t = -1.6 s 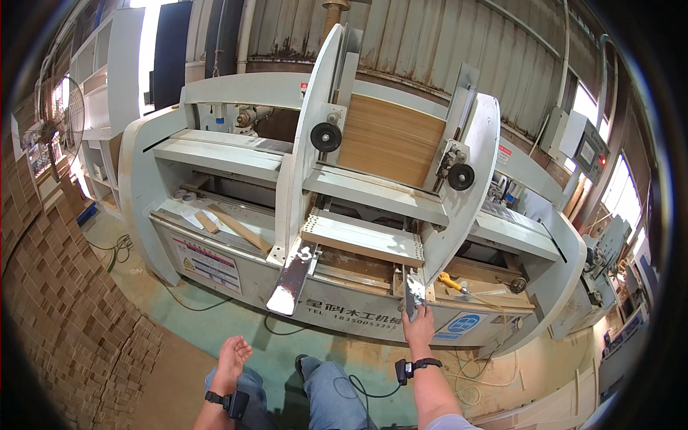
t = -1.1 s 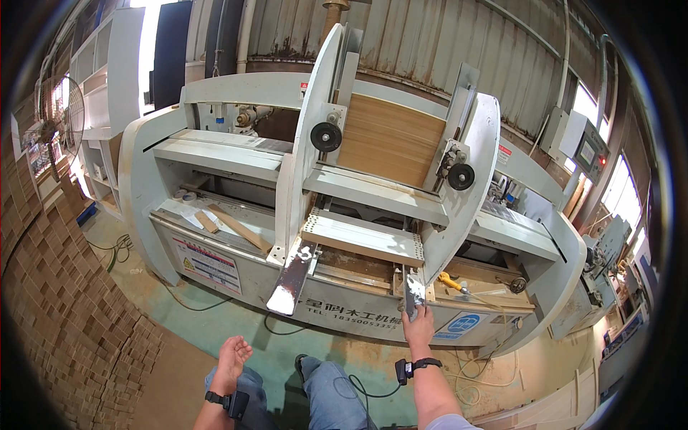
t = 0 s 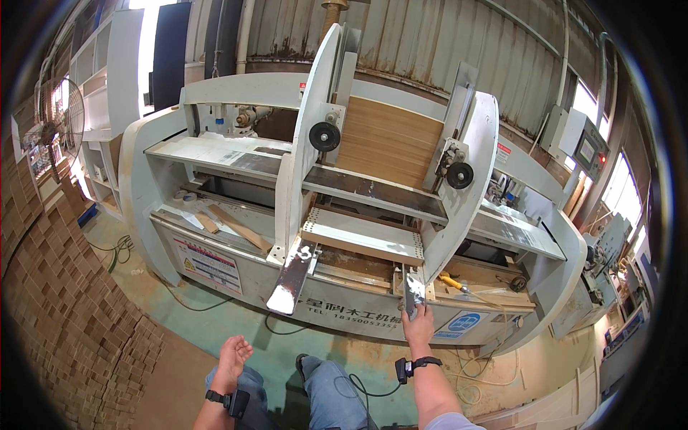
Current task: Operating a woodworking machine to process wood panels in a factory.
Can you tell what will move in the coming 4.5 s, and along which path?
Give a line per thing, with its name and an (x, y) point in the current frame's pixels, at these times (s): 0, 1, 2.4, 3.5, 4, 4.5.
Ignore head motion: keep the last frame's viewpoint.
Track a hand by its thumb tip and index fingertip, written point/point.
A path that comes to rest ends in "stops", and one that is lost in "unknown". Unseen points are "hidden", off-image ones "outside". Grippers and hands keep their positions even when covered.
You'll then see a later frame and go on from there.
bundle of white-edged wooden boards: (361, 238) (361, 238) (361, 238) (367, 249) (361, 278) (349, 320)
left hand: (238, 338)/(241, 339) (237, 338)/(240, 339) (307, 215)/(307, 220) (352, 265)/(356, 235) (346, 301)/(351, 267) (337, 331)/(369, 325)
right hand: (405, 314)/(419, 306) (406, 314)/(420, 306) (401, 323)/(418, 309) (400, 324)/(416, 310) (407, 317)/(425, 305) (385, 334)/(383, 328)

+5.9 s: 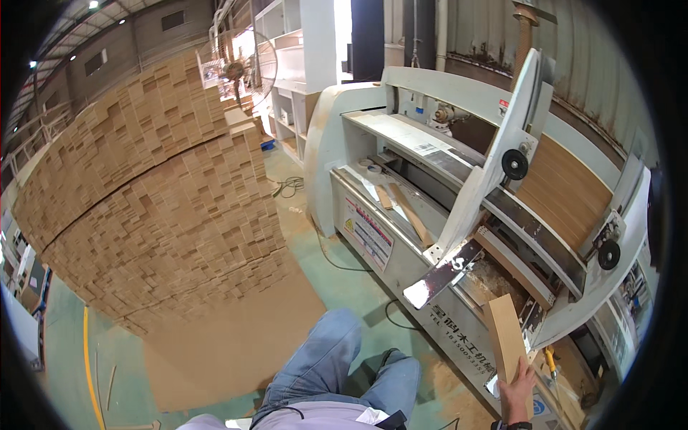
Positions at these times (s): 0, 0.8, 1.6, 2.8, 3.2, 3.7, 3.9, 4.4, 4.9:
bundle of white-edged wooden boards: (507, 338) (512, 342) (513, 344) (512, 349) (510, 343) (507, 344) (485, 336) (359, 270) (294, 121)
left hand: outside/(200, 418) (208, 395)/(211, 386) (258, 365)/(267, 360) (276, 337)/(283, 333) (264, 355)/(270, 349) (319, 316)/(327, 318) (389, 340)/(397, 340) (366, 272)/(354, 252) (285, 152)/(300, 151)
right hand: (500, 388)/(525, 359) (500, 388)/(526, 364) (496, 389)/(524, 366) (493, 382)/(521, 363) (495, 386)/(524, 366) (499, 385)/(528, 365) (477, 386)/(505, 361) (377, 308)/(381, 282) (309, 99)/(293, 119)

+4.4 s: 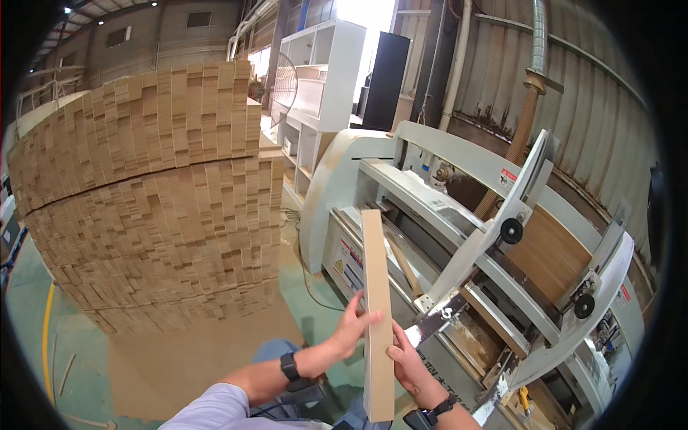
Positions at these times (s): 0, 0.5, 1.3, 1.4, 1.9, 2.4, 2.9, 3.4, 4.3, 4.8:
bundle of white-edged wooden boards: (376, 312) (343, 165) (269, 132) (267, 134) (268, 133) hidden hidden hidden hidden hidden
left hand: (384, 314)/(366, 295) (329, 192)/(336, 193) (267, 157)/(274, 163) (265, 156)/(273, 163) (261, 222)/(269, 227) (307, 338)/(311, 343) (371, 381)/(372, 390) (375, 398)/(379, 403) (365, 398)/(372, 398) (363, 390)/(364, 395)
right hand: (393, 346)/(390, 324) (363, 148)/(337, 161) (274, 112)/(268, 129) (279, 117)/(264, 129) (274, 120)/(269, 127) (445, 323)/(438, 322) (467, 419)/(483, 414) (475, 397)/(489, 394) (474, 391)/(489, 387) (474, 397)/(489, 393)

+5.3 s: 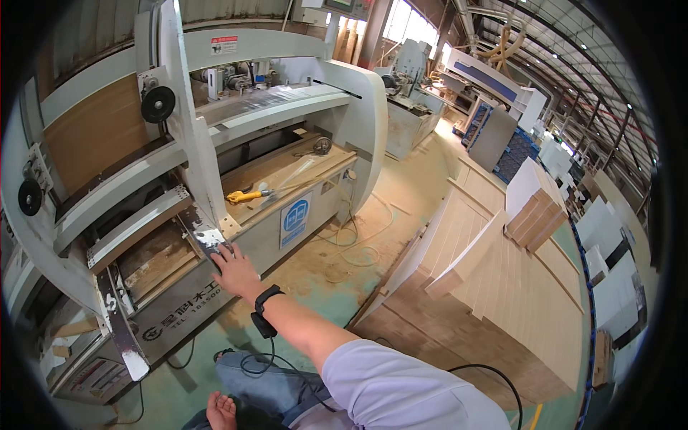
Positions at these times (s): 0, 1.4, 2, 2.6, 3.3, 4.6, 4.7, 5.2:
left hand: (208, 395)/(215, 395) (223, 387)/(229, 386) stops

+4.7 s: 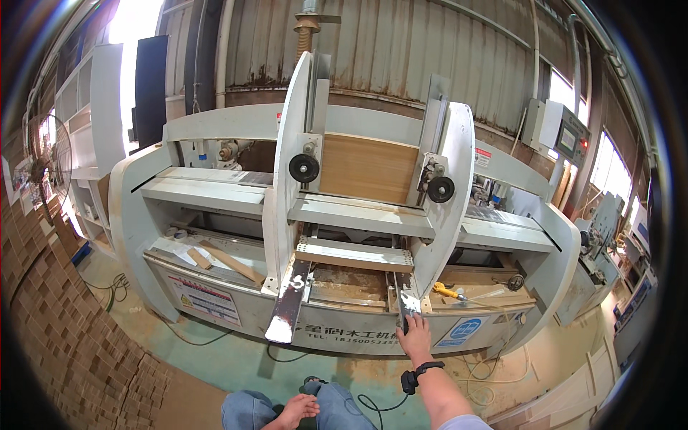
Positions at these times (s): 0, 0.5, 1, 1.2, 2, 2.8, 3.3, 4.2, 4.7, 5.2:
left hand: (311, 398)/(314, 402) (312, 399)/(314, 402) (311, 399)/(313, 402) (311, 399)/(314, 401) (310, 399)/(313, 402) (311, 399)/(313, 402) (310, 399)/(313, 403) (312, 400)/(313, 403) (315, 400)/(317, 403) (326, 393)/(326, 398)

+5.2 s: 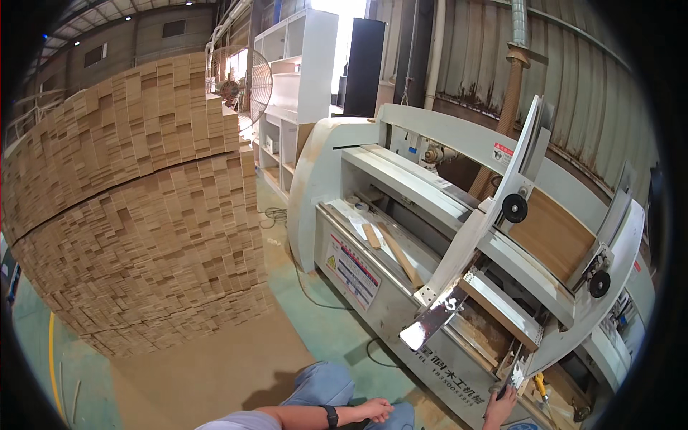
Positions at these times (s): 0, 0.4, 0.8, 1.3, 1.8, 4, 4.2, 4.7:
left hand: (394, 408)/(389, 412) (390, 411)/(384, 416) (381, 410)/(377, 414) stops

